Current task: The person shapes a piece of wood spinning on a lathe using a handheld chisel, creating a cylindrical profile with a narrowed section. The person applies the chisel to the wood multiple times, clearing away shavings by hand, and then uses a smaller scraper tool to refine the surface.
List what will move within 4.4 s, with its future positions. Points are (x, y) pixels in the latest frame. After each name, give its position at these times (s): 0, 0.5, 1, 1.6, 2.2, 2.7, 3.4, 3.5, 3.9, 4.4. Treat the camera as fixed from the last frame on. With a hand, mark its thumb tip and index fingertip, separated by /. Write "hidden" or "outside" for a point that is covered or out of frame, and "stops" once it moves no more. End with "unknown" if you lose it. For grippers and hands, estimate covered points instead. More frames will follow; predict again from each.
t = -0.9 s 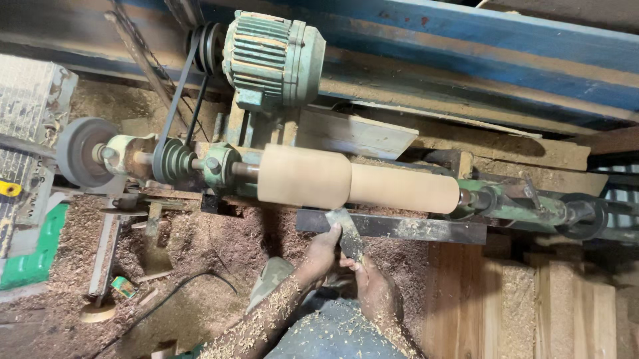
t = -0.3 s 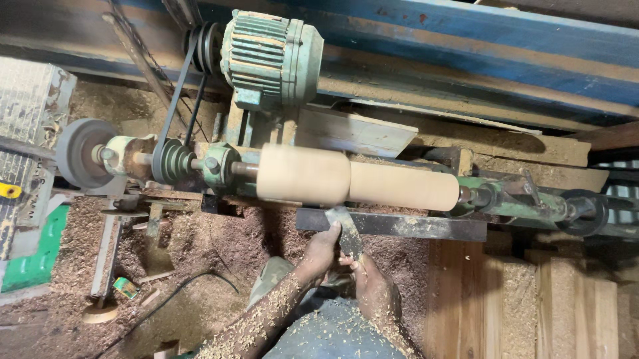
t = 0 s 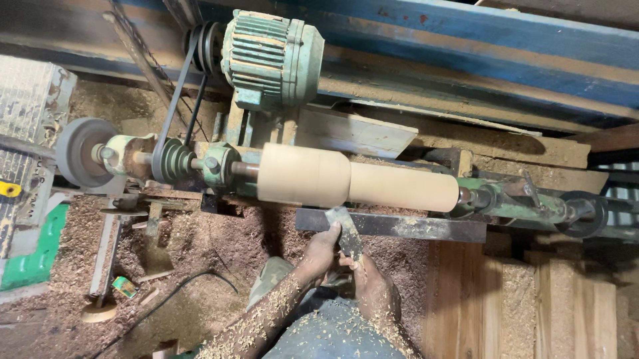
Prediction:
left hand: (335, 223)/(349, 238) (335, 223)/(349, 240) (335, 222)/(350, 237) (335, 223)/(351, 239) (335, 223)/(352, 236) (334, 223)/(351, 231) (335, 223)/(353, 234) (335, 224)/(352, 233) (350, 234)/(362, 249) (354, 228)/(368, 248)
right hand: (356, 264)/(351, 256) (358, 266)/(351, 259) (362, 259)/(349, 256) (360, 255)/(349, 272) (368, 254)/(359, 253) (362, 256)/(350, 253) (366, 255)/(355, 252) (366, 256)/(356, 248) (357, 274)/(359, 268) (352, 270)/(351, 262)

